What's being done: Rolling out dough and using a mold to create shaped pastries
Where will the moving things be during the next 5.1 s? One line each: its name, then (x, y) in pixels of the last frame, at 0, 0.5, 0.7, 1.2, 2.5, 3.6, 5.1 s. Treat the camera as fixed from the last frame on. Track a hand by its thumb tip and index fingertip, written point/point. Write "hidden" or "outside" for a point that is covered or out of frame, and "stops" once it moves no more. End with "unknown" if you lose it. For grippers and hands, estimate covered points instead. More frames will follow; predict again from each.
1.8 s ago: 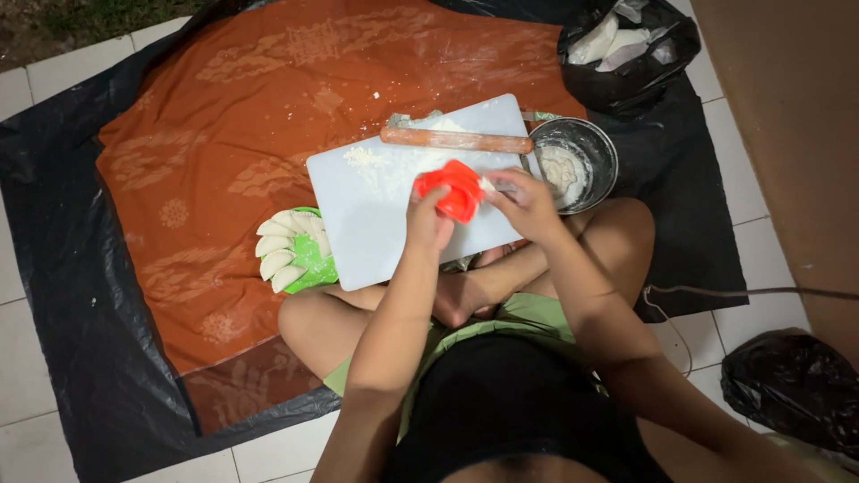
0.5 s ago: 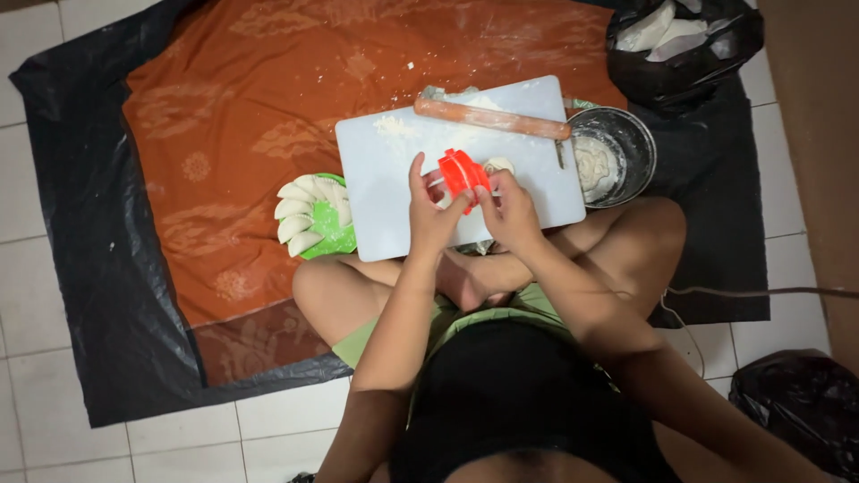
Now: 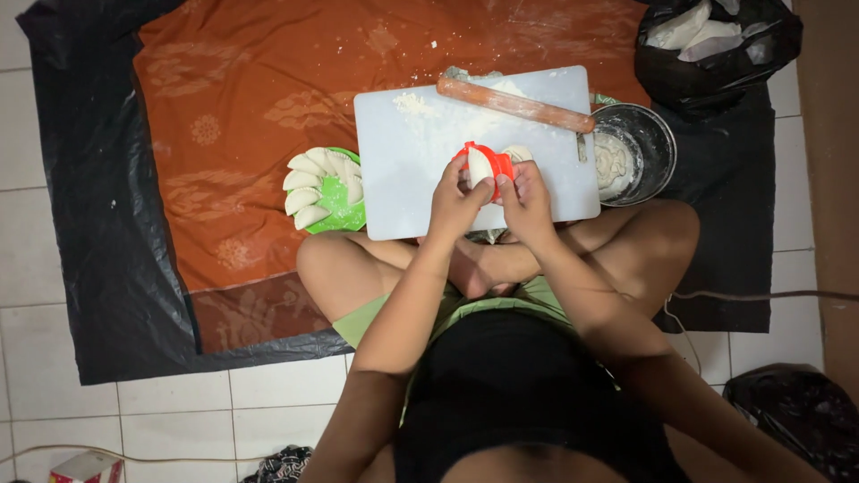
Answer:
red plastic dumpling mold: (491, 170) (457, 189) (465, 181) (454, 180) (454, 184) (387, 156) (406, 146)
white crescent dumpling: (479, 168) (429, 207) (342, 185) (354, 180) (355, 196) hidden hidden
small lump of dough trimmings: (518, 156) (518, 156) (518, 156) (518, 156) (518, 156) hidden (495, 153)
left hand: (491, 182)/(468, 159) (442, 203)/(436, 185) (359, 194)/(337, 180) (363, 194)/(351, 181) (351, 204)/(345, 195) (374, 161)/(358, 152) (498, 150)/(504, 149)
right hand: (502, 174)/(505, 177) (478, 183)/(481, 181) (496, 173)/(501, 176) (483, 173)/(488, 174) (485, 171)/(487, 171) (495, 168)/(507, 142) (619, 179)/(629, 149)

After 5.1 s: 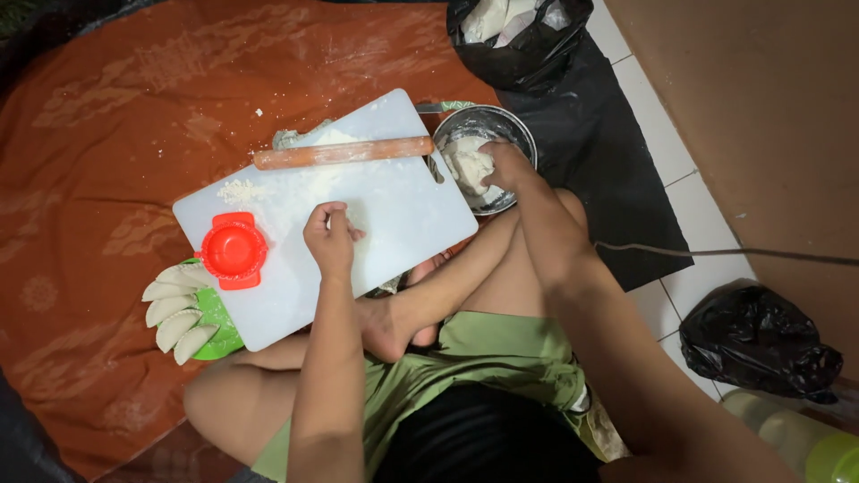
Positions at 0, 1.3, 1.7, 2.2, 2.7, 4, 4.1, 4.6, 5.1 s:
small lump of dough trimmings: (330, 221) (333, 222) (334, 222) (334, 220) (335, 223) (331, 227) (330, 230) (338, 243) hidden
white dough ball: hidden (490, 156) (494, 158) (485, 160) (502, 155) (495, 148) (492, 146) (346, 234) (341, 236)
left hand: (339, 212)/(345, 209) (342, 213)/(346, 210) (343, 212)/(347, 211) (342, 211)/(345, 210) (343, 212)/(345, 212) (313, 210)/(330, 203) (308, 213)/(324, 201) (316, 221)/(335, 211) (329, 225)/(339, 221)
right hand: (482, 183)/(479, 152) (479, 164)/(481, 146) (487, 167)/(484, 153) (479, 176)/(480, 146) (494, 154)/(495, 148) (493, 140)/(493, 130) (494, 147)/(492, 131) (349, 251)/(338, 221) (340, 258)/(330, 258)

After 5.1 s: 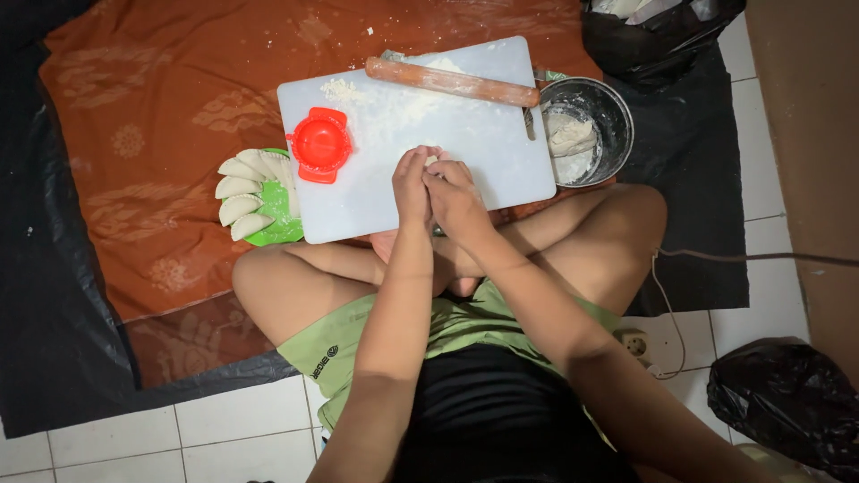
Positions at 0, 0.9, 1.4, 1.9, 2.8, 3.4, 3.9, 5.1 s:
white dough ball: (431, 162) (426, 177) (437, 169) (416, 187) (412, 186) (435, 187) (480, 172) (482, 183)
left hand: (420, 150)/(430, 150) (412, 148)/(426, 145) (417, 149)/(433, 149) (384, 148)/(410, 179) (409, 162)/(404, 153) (390, 144)/(432, 155) (416, 159)/(429, 158) (437, 160)/(452, 148)
right hand: (428, 180)/(417, 177) (438, 187)/(437, 180) (442, 189)/(440, 182) (430, 203)/(427, 205) (583, 132)/(591, 116) (484, 180)/(475, 156) (456, 159)/(477, 170) (512, 142)/(482, 174)

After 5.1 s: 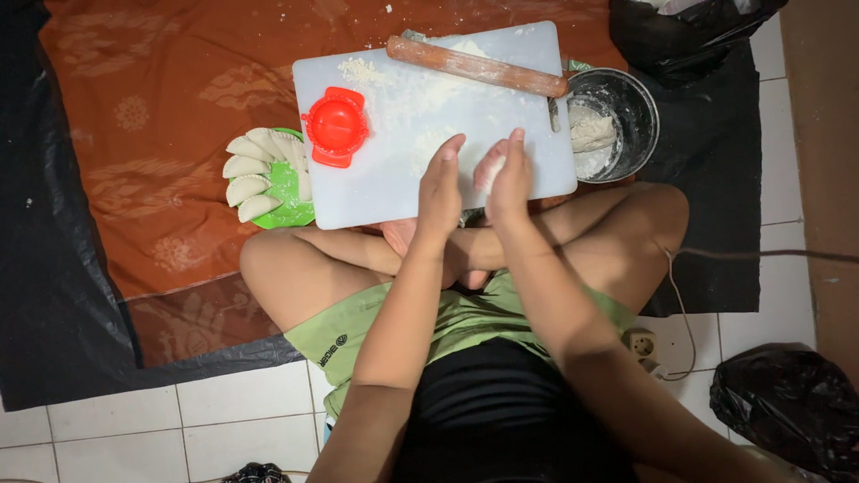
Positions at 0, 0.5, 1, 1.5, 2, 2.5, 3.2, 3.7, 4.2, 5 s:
white dough ball: (491, 173) (425, 171) (493, 163) (422, 171) (484, 163) (483, 160) (480, 157) hidden hidden (422, 161)
left hand: (446, 147)/(462, 135) (390, 139)/(420, 155) (426, 141)/(443, 142) (402, 140)/(422, 164) (430, 138)/(452, 136) (427, 142)/(427, 137) (427, 130)/(446, 130) (441, 151)/(443, 141) (419, 138)/(423, 145) (395, 130)/(421, 147)
right hand: (525, 131)/(492, 164) (472, 206)/(436, 159) (469, 147)/(492, 155) (488, 174)/(450, 155) (462, 147)/(470, 155) (486, 164)/(467, 128) (460, 143)/(466, 149) (489, 164)/(468, 130) (466, 178)/(435, 163) (490, 162)/(452, 146)

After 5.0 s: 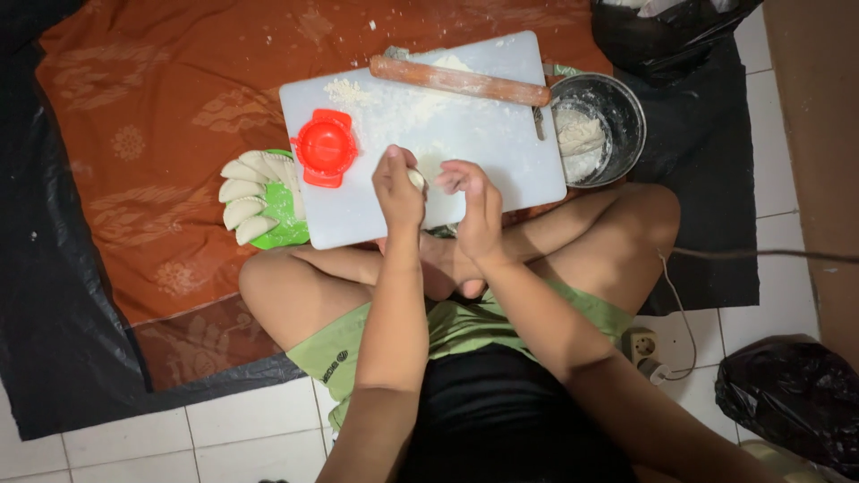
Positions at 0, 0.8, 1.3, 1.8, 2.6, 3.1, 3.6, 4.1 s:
white dough ball: (416, 178) (461, 167) (448, 177) (471, 169) hidden hidden hidden (461, 162)
left hand: (388, 151)/(415, 165) (453, 168)/(458, 147) (418, 139)/(444, 146) (437, 157)/(450, 142) (414, 138)/(442, 141) (433, 151)/(442, 152) (430, 133)/(441, 150) (439, 160)/(446, 137)
right hand: (480, 178)/(443, 164) (491, 151)/(474, 138) (470, 191)/(433, 157) (501, 139)/(470, 154) (460, 170)/(455, 191) (483, 181)/(461, 146) (464, 190)/(436, 163) (491, 140)/(468, 136)

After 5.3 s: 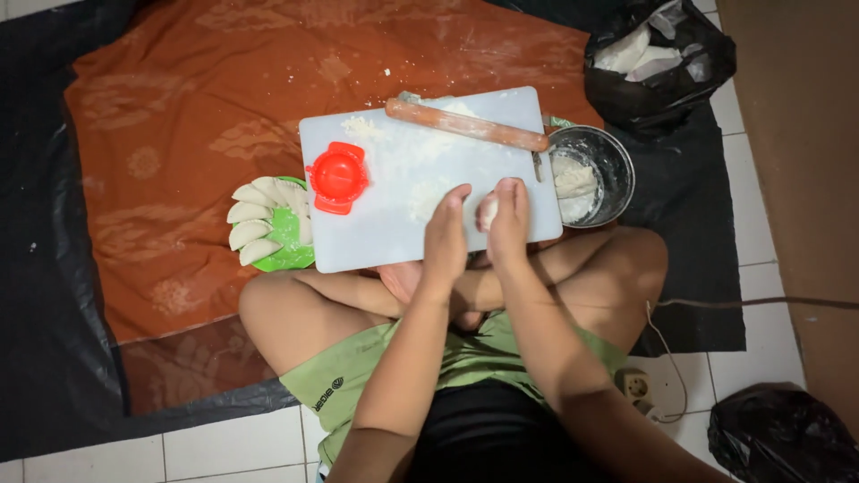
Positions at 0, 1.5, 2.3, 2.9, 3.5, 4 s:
white dough ball: (489, 212) hidden (472, 184) (451, 198) (428, 213) (455, 208)
left hand: (452, 198)/(468, 186) (387, 195)/(398, 199) (420, 190)/(440, 177) (397, 195)/(410, 197) (393, 176)/(408, 183) (433, 194)/(441, 181)
right hand: (508, 180)/(491, 192) (474, 226)/(437, 194) (461, 181)/(460, 178) (466, 210)/(441, 190) (441, 210)/(423, 206) (479, 180)/(466, 173)

